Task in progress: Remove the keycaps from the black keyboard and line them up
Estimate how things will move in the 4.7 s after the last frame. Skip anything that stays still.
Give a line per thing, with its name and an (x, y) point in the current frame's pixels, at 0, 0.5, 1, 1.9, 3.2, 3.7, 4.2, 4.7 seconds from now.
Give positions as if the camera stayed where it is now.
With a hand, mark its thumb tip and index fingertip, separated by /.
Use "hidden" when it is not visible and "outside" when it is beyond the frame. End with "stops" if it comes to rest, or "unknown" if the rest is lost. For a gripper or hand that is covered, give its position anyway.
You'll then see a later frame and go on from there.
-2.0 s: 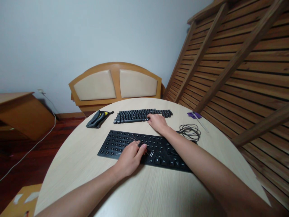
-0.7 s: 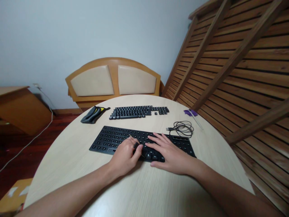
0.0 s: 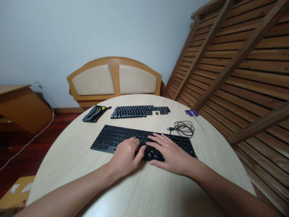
wire keycap puller: (140, 146) (138, 145) (138, 144) (138, 145) (137, 144) (137, 143) (136, 140) (136, 140)
black keycap: hidden hidden hidden hidden hidden (146, 154) (150, 149) (158, 130)
left hand: (144, 146)/(141, 154) (143, 145)/(139, 153) (143, 144)/(139, 151) (143, 146)/(137, 156) (141, 140)/(136, 154) (141, 139)/(135, 156) (137, 133)/(134, 150) (138, 134)/(135, 152)
right hand: (151, 164)/(146, 144) (151, 163)/(147, 145) (151, 160)/(148, 152) (149, 160)/(148, 154) (150, 158)/(149, 154) (150, 158)/(149, 154) (152, 152)/(151, 149) (159, 132)/(158, 130)

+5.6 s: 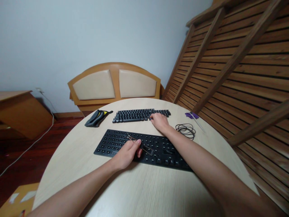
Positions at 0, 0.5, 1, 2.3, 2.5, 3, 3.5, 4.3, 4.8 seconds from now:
wire keycap puller: (139, 145) (140, 145) (140, 145) (139, 152) (141, 151) (142, 150) stops
left hand: (142, 138)/(140, 157) (142, 139)/(141, 157) (142, 139)/(141, 157) (144, 149)/(141, 164) (145, 149)/(141, 163) (147, 148)/(144, 163) (146, 146)/(143, 162) stops
right hand: (152, 119)/(150, 118) (151, 119)/(149, 117) (150, 120)/(148, 118) (155, 172)/(157, 161) (154, 170)/(155, 161) (154, 167)/(155, 161) stops

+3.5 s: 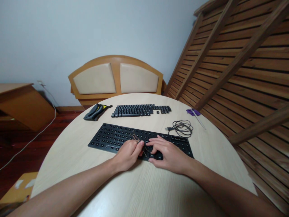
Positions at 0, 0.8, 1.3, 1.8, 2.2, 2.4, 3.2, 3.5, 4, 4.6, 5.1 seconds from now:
black keycap: hidden hidden hidden hidden hidden hidden hidden (150, 154) (159, 129) (154, 115) (153, 114)
right hand: (151, 161)/(153, 158) (151, 161)/(153, 158) (151, 161)/(153, 157) (151, 161)/(153, 157) (152, 160)/(152, 156) (151, 160)/(152, 155) (151, 159)/(146, 143) (151, 154)/(149, 148) (159, 131)/(160, 130) (155, 117)/(155, 115) (154, 115)/(153, 113)

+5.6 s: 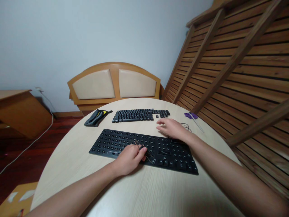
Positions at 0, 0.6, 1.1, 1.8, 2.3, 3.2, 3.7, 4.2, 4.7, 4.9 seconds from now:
black keyboard base: (142, 150) (140, 150) (135, 151) stops
black keycap: hidden hidden hidden hidden hidden hidden (152, 162) (158, 137) (160, 118) (158, 118)
left hand: (146, 148)/(144, 161) (145, 147)/(142, 161) (144, 147)/(140, 159) (146, 149)/(143, 157) (144, 146)/(141, 160) (144, 145)/(140, 160) (142, 141)/(140, 156) stops
right hand: (157, 128)/(156, 124) (163, 170)/(156, 138) (155, 173)/(149, 143) (152, 170)/(153, 163) (151, 168)/(152, 165) (151, 168)/(153, 165) (151, 168)/(154, 163) (158, 140)/(157, 137) (160, 120)/(159, 118) (158, 120)/(158, 119)

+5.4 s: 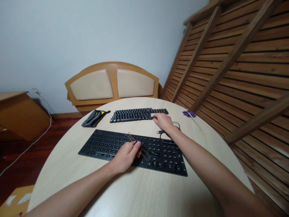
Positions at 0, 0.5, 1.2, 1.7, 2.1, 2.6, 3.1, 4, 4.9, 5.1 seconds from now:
wire keycap puller: (136, 145) (136, 146) (137, 146) (138, 149) (140, 152) (140, 152) (140, 156) (141, 158) (139, 152) (139, 152)
left hand: (141, 141)/(139, 156) (141, 141)/(139, 156) (142, 143)/(139, 157) (143, 146)/(140, 160) (144, 149)/(140, 163) (144, 150)/(140, 161) (145, 154)/(143, 162) (146, 157)/(143, 167) (144, 148)/(139, 166) (144, 148)/(138, 166)
right hand: (154, 119)/(154, 118) (154, 118)/(153, 117) (156, 142)/(153, 135) (158, 180)/(156, 159) (155, 177)/(153, 157) (152, 173)/(151, 155) (152, 173)/(151, 155) (152, 173)/(151, 156) (152, 170)/(153, 165) (152, 170)/(155, 166)

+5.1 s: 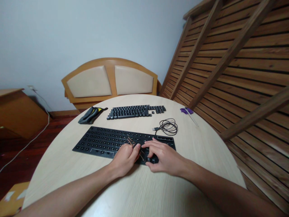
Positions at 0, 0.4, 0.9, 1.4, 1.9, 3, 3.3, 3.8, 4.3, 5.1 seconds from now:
black keycap: hidden (147, 159) (148, 156) (153, 135) (156, 115) (153, 115) stops
left hand: (140, 144)/(134, 161) (141, 144)/(134, 161) (139, 139)/(133, 157) (139, 140)/(136, 156) (139, 140)/(138, 156) (139, 140)/(137, 156) (139, 141)/(138, 156) (140, 143)/(137, 159) (140, 147)/(135, 161) (142, 151)/(138, 162)
right hand: (148, 165)/(150, 161) (148, 165)/(151, 161) (147, 161)/(151, 157) (154, 138)/(154, 136) (156, 117)/(156, 115) (156, 116)/(154, 113) (154, 128)/(152, 123) (161, 169)/(150, 137) (158, 173)/(148, 139) (154, 176)/(143, 149)

